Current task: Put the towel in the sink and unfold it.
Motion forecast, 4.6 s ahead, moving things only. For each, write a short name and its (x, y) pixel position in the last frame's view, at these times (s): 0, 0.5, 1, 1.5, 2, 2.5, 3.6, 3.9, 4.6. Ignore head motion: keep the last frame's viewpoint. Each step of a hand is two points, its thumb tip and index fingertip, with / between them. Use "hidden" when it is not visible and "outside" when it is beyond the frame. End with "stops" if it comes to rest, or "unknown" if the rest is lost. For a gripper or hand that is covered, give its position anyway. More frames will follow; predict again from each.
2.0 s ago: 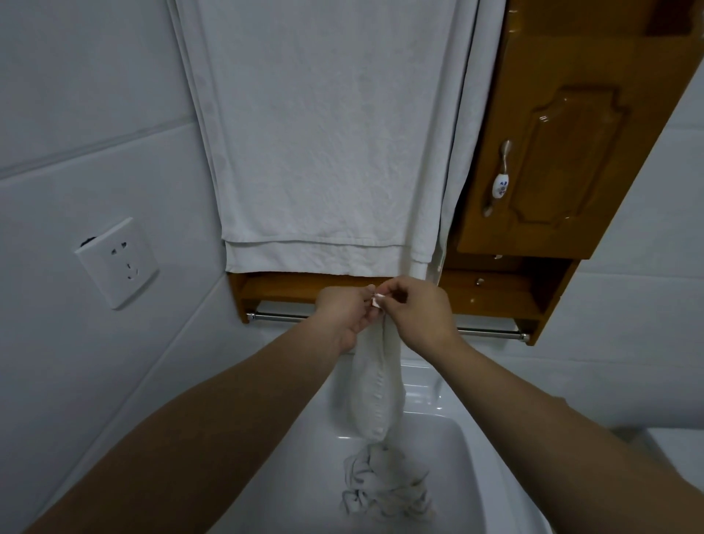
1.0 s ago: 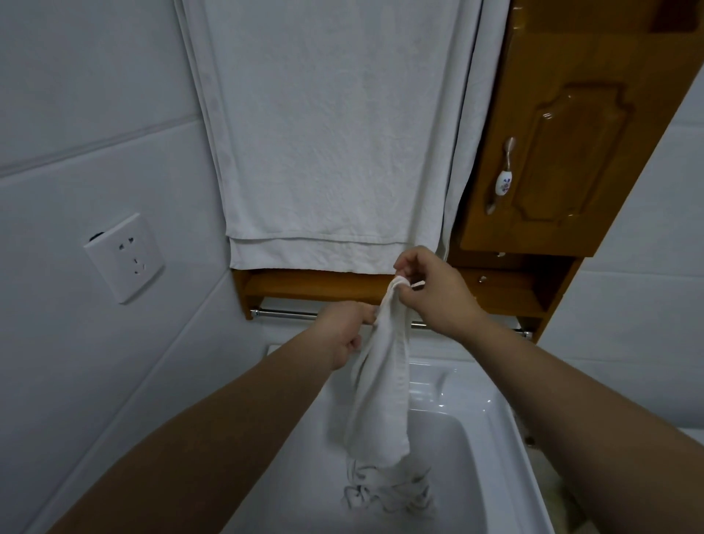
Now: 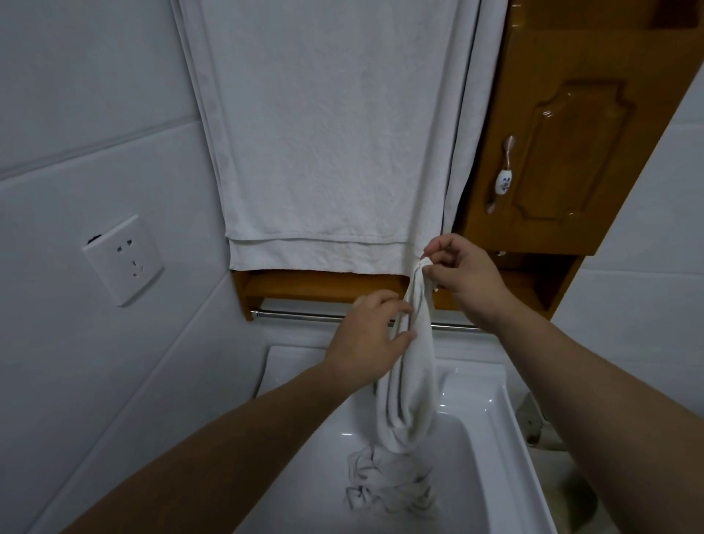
small white hand towel: (409, 374) (406, 373) (415, 344) (422, 356) (420, 355) (415, 356) (362, 400) (380, 407) (369, 395)
left hand: (415, 328)/(411, 304) (419, 325)/(406, 312) (398, 363)/(381, 341) (352, 375)/(336, 355) (330, 356)/(330, 348) (321, 342)/(326, 324) (351, 321)/(352, 276) (350, 329)/(344, 283) (371, 311)/(369, 334)
right hand: (423, 269)/(423, 254) (425, 259)/(425, 245) (451, 243)/(456, 228) (487, 248)/(494, 233) (502, 250)/(507, 238) (515, 259)/(518, 242) (374, 334)/(359, 309) (383, 325)/(368, 322) (384, 301)/(368, 292)

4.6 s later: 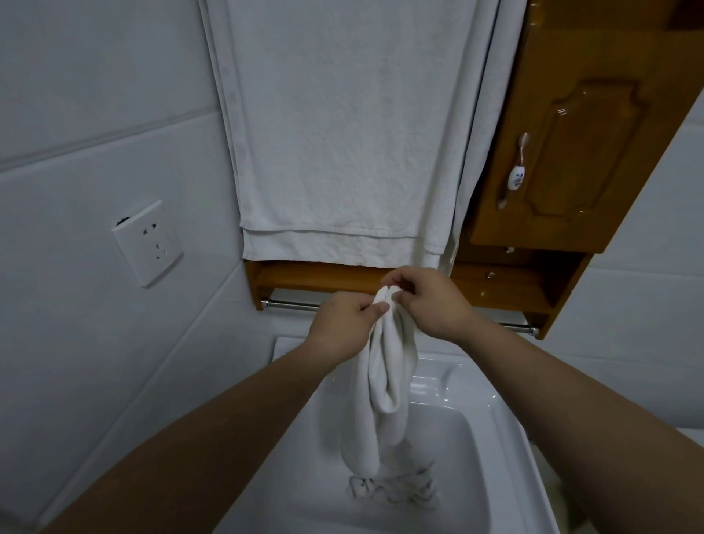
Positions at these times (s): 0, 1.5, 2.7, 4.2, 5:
small white hand towel: (381, 380) (402, 351) (433, 332) (409, 340) (436, 346)
left hand: (384, 299)/(381, 322) (314, 288)/(318, 294) (447, 282)/(425, 269) (429, 252)/(433, 259) (423, 251)/(416, 261)
right hand: (397, 290)/(381, 281) (482, 263)/(471, 255) (452, 263)/(449, 258) (429, 241)/(424, 242) (422, 237)/(421, 243)

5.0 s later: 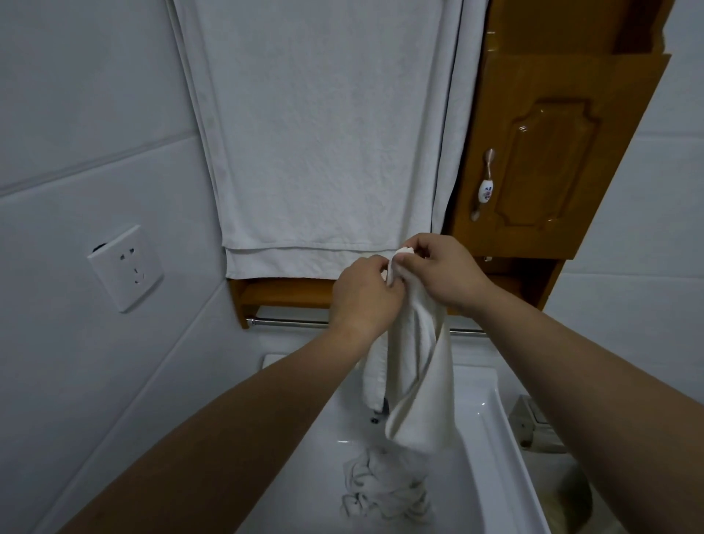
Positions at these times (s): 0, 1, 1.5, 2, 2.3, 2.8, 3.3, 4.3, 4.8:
small white hand towel: (416, 358) (418, 337) (424, 331) (434, 331) (440, 328) (438, 326) (428, 329) stops
left hand: (398, 265)/(393, 274) (377, 306)/(381, 309) (372, 361)/(373, 360) (390, 442)/(390, 449) (399, 426)/(396, 432) (385, 382)/(376, 391) (382, 372)/(382, 378) (374, 397)/(383, 362) (364, 372)/(365, 366)
right hand: (397, 251)/(397, 257) (420, 240)/(417, 245) (424, 231)/(421, 236) (434, 239)/(429, 242) (445, 236)/(439, 236) (439, 234)/(431, 235) (427, 240)/(422, 239) (451, 227)/(444, 227) (452, 224)/(445, 223)

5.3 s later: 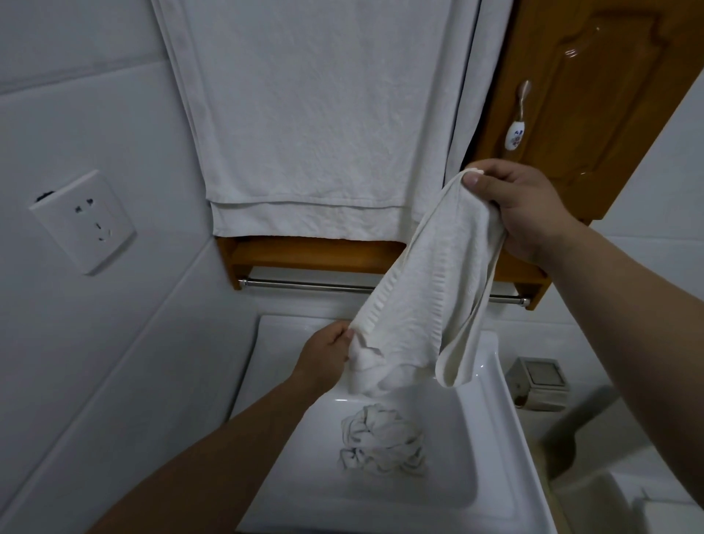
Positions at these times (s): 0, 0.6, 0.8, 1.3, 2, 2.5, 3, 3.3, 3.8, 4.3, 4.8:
small white hand towel: (432, 292) (419, 298) (412, 309) (416, 315) (418, 321) (421, 295) (432, 299) (435, 306) (436, 303) (443, 309) (444, 310)
left hand: (348, 328)/(359, 339) (391, 321)/(371, 296) (380, 285)/(368, 276) (379, 284)/(384, 302) (377, 301)/(382, 296) (333, 330)/(331, 337) (337, 351)/(344, 335) (335, 361)/(344, 319) (349, 374)/(364, 364) (400, 369)/(393, 354) (369, 362)/(361, 374)
right hand: (465, 177)/(458, 176) (411, 190)/(406, 192) (401, 202)/(395, 203) (414, 204)/(408, 205) (412, 210)/(407, 209) (451, 176)/(441, 175) (461, 173)/(454, 174) (480, 168)/(470, 169) (459, 177)/(451, 179) (456, 174)/(448, 176) (487, 175)/(479, 177)

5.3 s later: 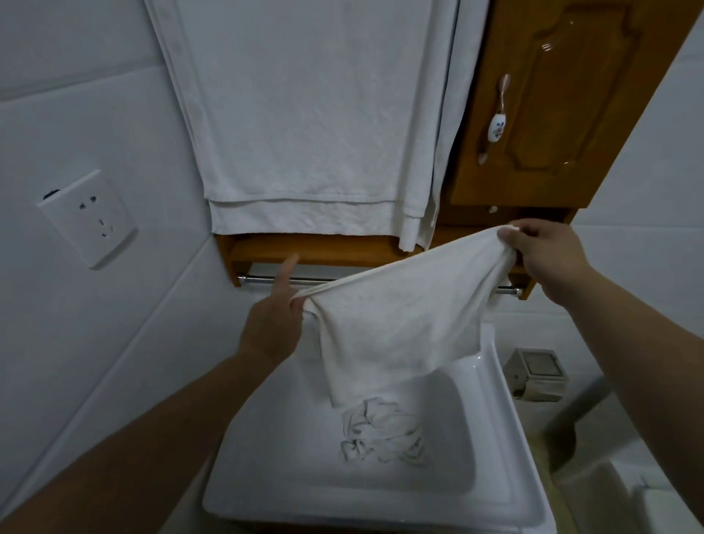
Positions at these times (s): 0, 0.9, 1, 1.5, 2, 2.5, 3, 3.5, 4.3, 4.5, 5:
small white hand towel: (405, 314) (385, 304) (388, 304) (394, 324) (385, 335) (397, 322) (364, 330) (378, 327) (380, 328) (381, 315) (355, 289)
left hand: (297, 296)/(295, 262) (278, 256)/(283, 268) (282, 258)/(288, 269) (357, 251)/(358, 257) (389, 246)/(384, 268) (388, 249)/(389, 251) (358, 237)/(356, 250) (381, 240)/(383, 262) (387, 264)/(401, 255) (379, 241)/(391, 247) (343, 213)/(347, 230)
right hand: (503, 224)/(498, 228) (475, 242)/(475, 252) (475, 241)/(473, 249) (411, 227)/(408, 223) (391, 248)/(386, 247) (399, 235)/(393, 239) (391, 233)/(393, 227) (389, 253)/(375, 245) (378, 256)/(380, 238) (371, 247)/(386, 247) (397, 266)/(398, 265)

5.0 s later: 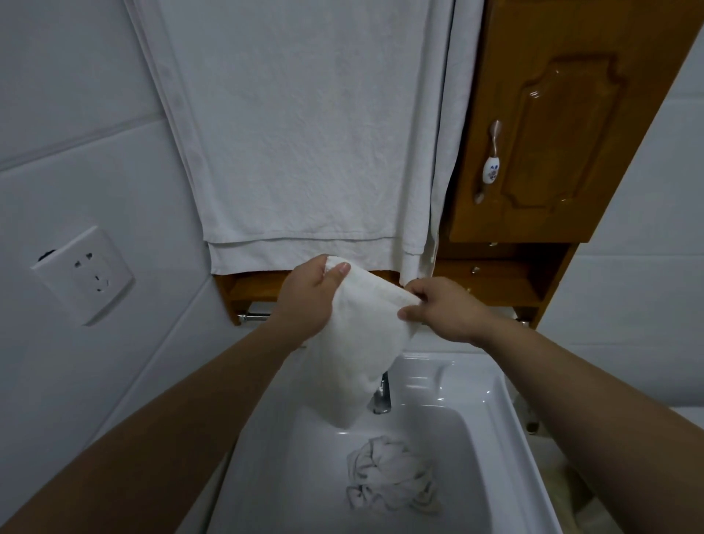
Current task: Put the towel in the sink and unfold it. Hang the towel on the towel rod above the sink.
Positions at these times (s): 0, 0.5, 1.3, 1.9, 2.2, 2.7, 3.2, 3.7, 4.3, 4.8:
small white hand towel: (354, 336) (377, 331) (382, 299) (417, 318) (425, 320) (435, 379) (470, 413) (472, 354) (469, 349) (463, 342)
left hand: (340, 259)/(344, 275) (340, 269)/(336, 261) (343, 236)/(328, 237) (368, 252)/(351, 258) (377, 237)/(365, 246) (401, 316)/(395, 314) (437, 369)/(426, 365) (443, 319)/(442, 318) (440, 325)/(443, 314) (430, 313)/(411, 327)
right hand: (397, 310)/(397, 309) (399, 257)/(401, 252) (418, 206)/(418, 202) (448, 228)/(448, 226) (462, 226)/(462, 220) (486, 318)/(479, 319) (514, 368)/(506, 364) (516, 323)/(515, 318) (483, 332)/(483, 315) (463, 319)/(475, 319)

